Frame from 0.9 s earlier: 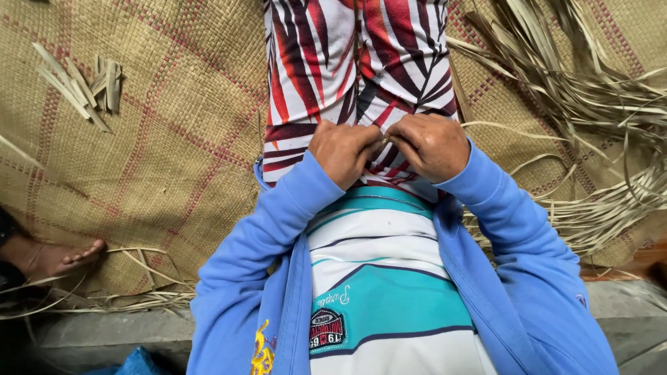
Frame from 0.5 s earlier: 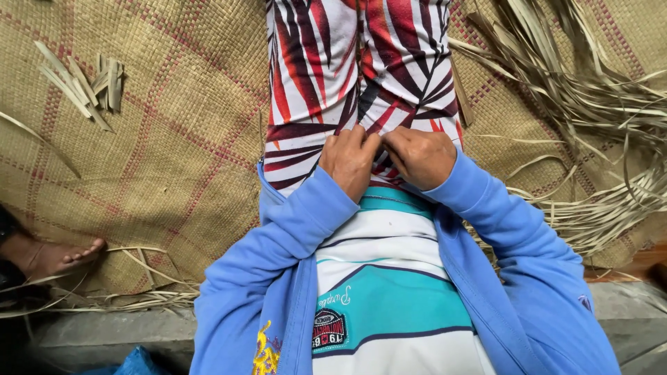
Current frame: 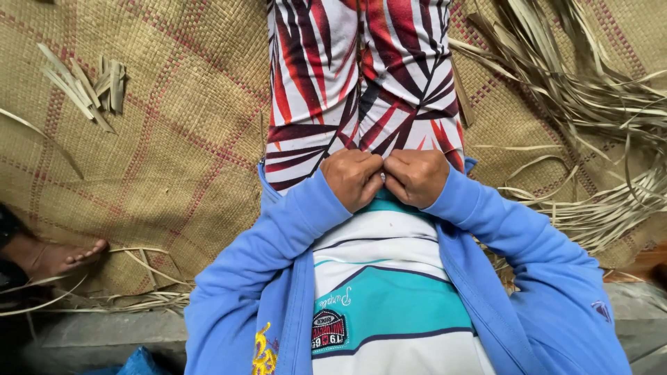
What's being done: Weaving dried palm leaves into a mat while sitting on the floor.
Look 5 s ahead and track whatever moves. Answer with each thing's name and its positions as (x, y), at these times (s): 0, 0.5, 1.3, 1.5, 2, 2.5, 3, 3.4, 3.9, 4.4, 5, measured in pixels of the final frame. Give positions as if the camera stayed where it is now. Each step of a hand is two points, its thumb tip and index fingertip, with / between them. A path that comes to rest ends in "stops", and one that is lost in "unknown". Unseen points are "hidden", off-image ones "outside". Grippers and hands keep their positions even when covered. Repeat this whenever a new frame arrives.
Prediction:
long dried palm leaf strip: hidden hidden hidden hidden hidden (418, 69) (413, 73) (385, 82) (286, 74) (358, 41) (329, 52)
left hand: (383, 169)/(373, 176) (392, 185)/(382, 185) (366, 178)/(370, 182) (229, 101)/(243, 107) (48, 52)/outside (416, 56)/(416, 39) (406, 74)/(405, 63) (374, 61)/(373, 61) outside (396, 125)/(399, 115) (326, 64)/(330, 56)
right hand: (385, 171)/(395, 177) (387, 181)/(392, 192) (403, 149)/(407, 150) (486, 39)/(479, 31) outside (410, 83)/(412, 77) (412, 81)/(422, 56) (398, 91)/(395, 88) (469, 131)/(468, 135) (414, 114)/(410, 118) (428, 118)/(426, 126)

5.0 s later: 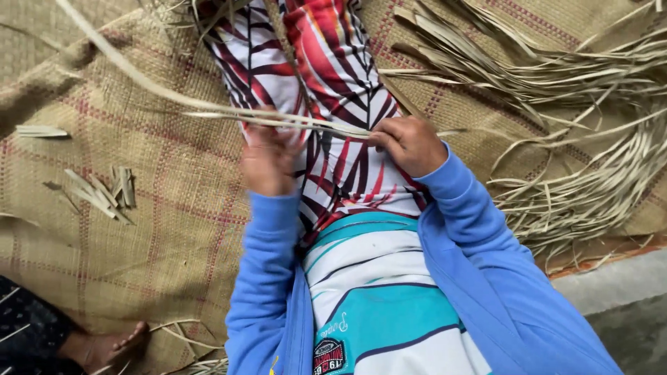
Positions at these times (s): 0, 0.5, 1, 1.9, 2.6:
long dried palm leaf strip: (266, 118) (278, 138) (321, 144) (369, 110) (288, 102)
left hand: (268, 127)/(271, 118) (282, 140)/(286, 135) (332, 167)/(340, 177) (160, 189)/(177, 193) (58, 214)/(65, 208)
right hand: (371, 136)/(375, 142) (344, 158)/(347, 149) (347, 164)/(315, 160) (571, 19)/(562, 24) (435, 26)/(425, 22)

